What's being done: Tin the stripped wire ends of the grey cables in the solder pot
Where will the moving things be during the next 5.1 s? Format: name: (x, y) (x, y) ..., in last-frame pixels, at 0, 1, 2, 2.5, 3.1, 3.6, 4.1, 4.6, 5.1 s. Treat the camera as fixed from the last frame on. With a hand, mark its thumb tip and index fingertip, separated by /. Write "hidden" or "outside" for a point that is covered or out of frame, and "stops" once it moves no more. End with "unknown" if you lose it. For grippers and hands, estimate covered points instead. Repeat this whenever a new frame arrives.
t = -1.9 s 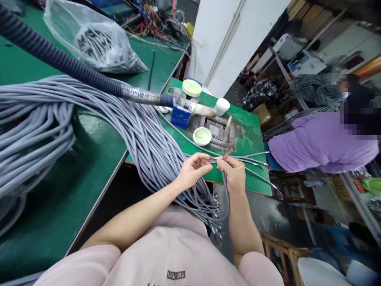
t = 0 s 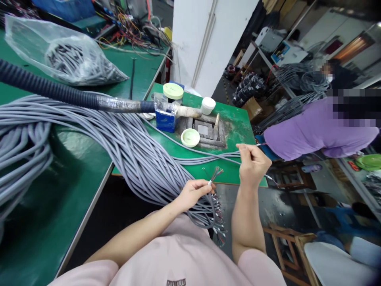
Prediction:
left hand: (213, 186)/(214, 188) (208, 178)/(210, 180) stops
right hand: (241, 146)/(235, 148) (233, 150)/(223, 157) (209, 161)/(209, 164) (218, 162)/(219, 158) (213, 167)/(209, 167) (210, 167)/(208, 167) stops

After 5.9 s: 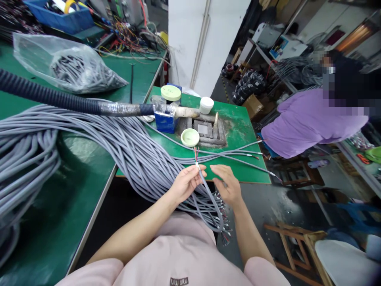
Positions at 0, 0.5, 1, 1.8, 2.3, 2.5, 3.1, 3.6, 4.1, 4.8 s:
grey cable with stripped wire ends: (207, 188) (228, 164) (228, 119) (219, 116) (218, 117) (217, 117) (236, 108) (234, 111) (237, 111) (207, 202)
left hand: (200, 168)/(204, 168) (190, 158)/(192, 154) (177, 150)/(180, 150) (176, 150)/(180, 149) (176, 150)/(180, 149) (176, 150)/(180, 150) (176, 150)/(180, 150) (177, 151)/(180, 150) (176, 150)/(180, 150) (203, 171)/(209, 180)
right hand: (215, 179)/(210, 169) (215, 158)/(208, 152) (207, 122)/(203, 124) (195, 124)/(193, 128) (194, 125)/(192, 129) (193, 126)/(191, 130) (218, 111)/(214, 115) (215, 113)/(213, 117) (219, 112)/(215, 116) (209, 201)/(201, 198)

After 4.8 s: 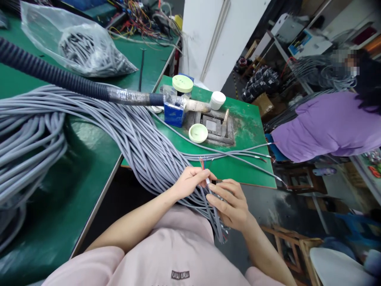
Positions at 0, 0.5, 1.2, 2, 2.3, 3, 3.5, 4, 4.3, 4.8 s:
grey cable with stripped wire ends: (213, 203) (216, 208) (215, 207) (232, 225) hidden hidden hidden hidden hidden hidden
grey cable with stripped wire ends: (258, 167) (258, 167) (258, 167) (258, 167) (272, 172) (221, 188) (213, 196) (214, 208) (210, 209) (208, 207)
left hand: (212, 170)/(215, 180) (214, 176)/(219, 184) (215, 176)/(212, 189) (222, 158)/(221, 151) (222, 154)/(218, 153) (212, 178)/(213, 172) (218, 182)/(205, 187) (216, 176)/(214, 177) (211, 168)/(208, 171) (213, 170)/(206, 173)
right hand: (215, 202)/(207, 198) (217, 207)/(211, 202) (214, 206)/(210, 199) (241, 224)/(237, 215) (231, 212)/(224, 199) (218, 201)/(208, 199) (211, 199)/(207, 199) (212, 191)/(206, 196) (208, 193)/(200, 195) (206, 191)/(200, 194)

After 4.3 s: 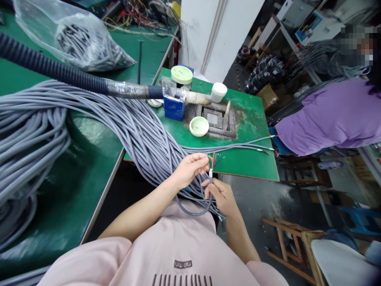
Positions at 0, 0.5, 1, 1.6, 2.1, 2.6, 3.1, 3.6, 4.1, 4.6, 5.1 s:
grey cable with stripped wire ends: (211, 198) (209, 197) (211, 196) (209, 197) (209, 196) (209, 193) (209, 188) (214, 207) (217, 192) (228, 181) (225, 154)
left hand: (212, 159)/(209, 163) (214, 161)/(207, 165) (213, 161)/(211, 168) (214, 163)/(208, 167) (209, 160)/(206, 162) (211, 163)/(209, 162) (210, 164)/(210, 164) (221, 184)/(224, 183) (216, 169)/(211, 172) (204, 154)/(203, 153) (203, 156)/(203, 156)
right hand: (209, 184)/(202, 187) (208, 183)/(202, 186) (210, 182)/(203, 186) (208, 184)/(202, 188) (207, 182)/(201, 186) (207, 180)/(202, 184) (204, 184)/(201, 186) (226, 178)/(212, 173) (216, 171)/(214, 168) (222, 150)/(220, 154) (202, 124)/(208, 130)

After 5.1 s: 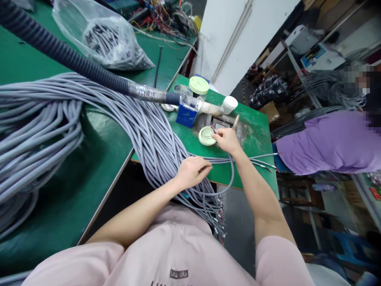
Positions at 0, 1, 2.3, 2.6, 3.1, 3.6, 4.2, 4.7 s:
grey cable with stripped wire ends: (232, 167) (237, 159) (234, 153) (237, 156) (232, 161) (238, 156) (234, 153) (233, 153)
right hand: (212, 135)/(218, 141) (219, 128)/(221, 135) (226, 126)/(227, 128) (221, 126)/(228, 133) (209, 135)/(212, 140) (220, 128)/(225, 135) (224, 128)/(226, 132) (225, 129)/(226, 132)

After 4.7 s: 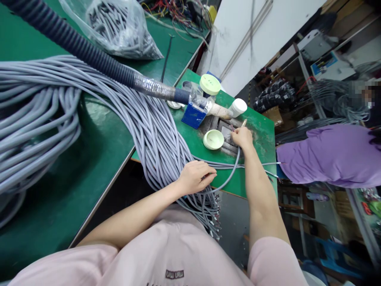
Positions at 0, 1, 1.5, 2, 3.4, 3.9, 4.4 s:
grey cable with stripped wire ends: (238, 159) (226, 210) (227, 218) (224, 228) (226, 229) (224, 227) (225, 235)
left hand: (216, 174)/(215, 175) (224, 180)/(218, 178) (227, 191)/(228, 187) (234, 204)/(228, 202) (234, 210)/(224, 203) (231, 209)/(222, 202) (234, 220)/(224, 212)
right hand: (232, 133)/(232, 136) (222, 178)/(221, 190) (228, 193)/(226, 180) (234, 200)/(229, 191) (237, 193)/(233, 192) (232, 193)/(227, 190) (253, 180)/(250, 188)

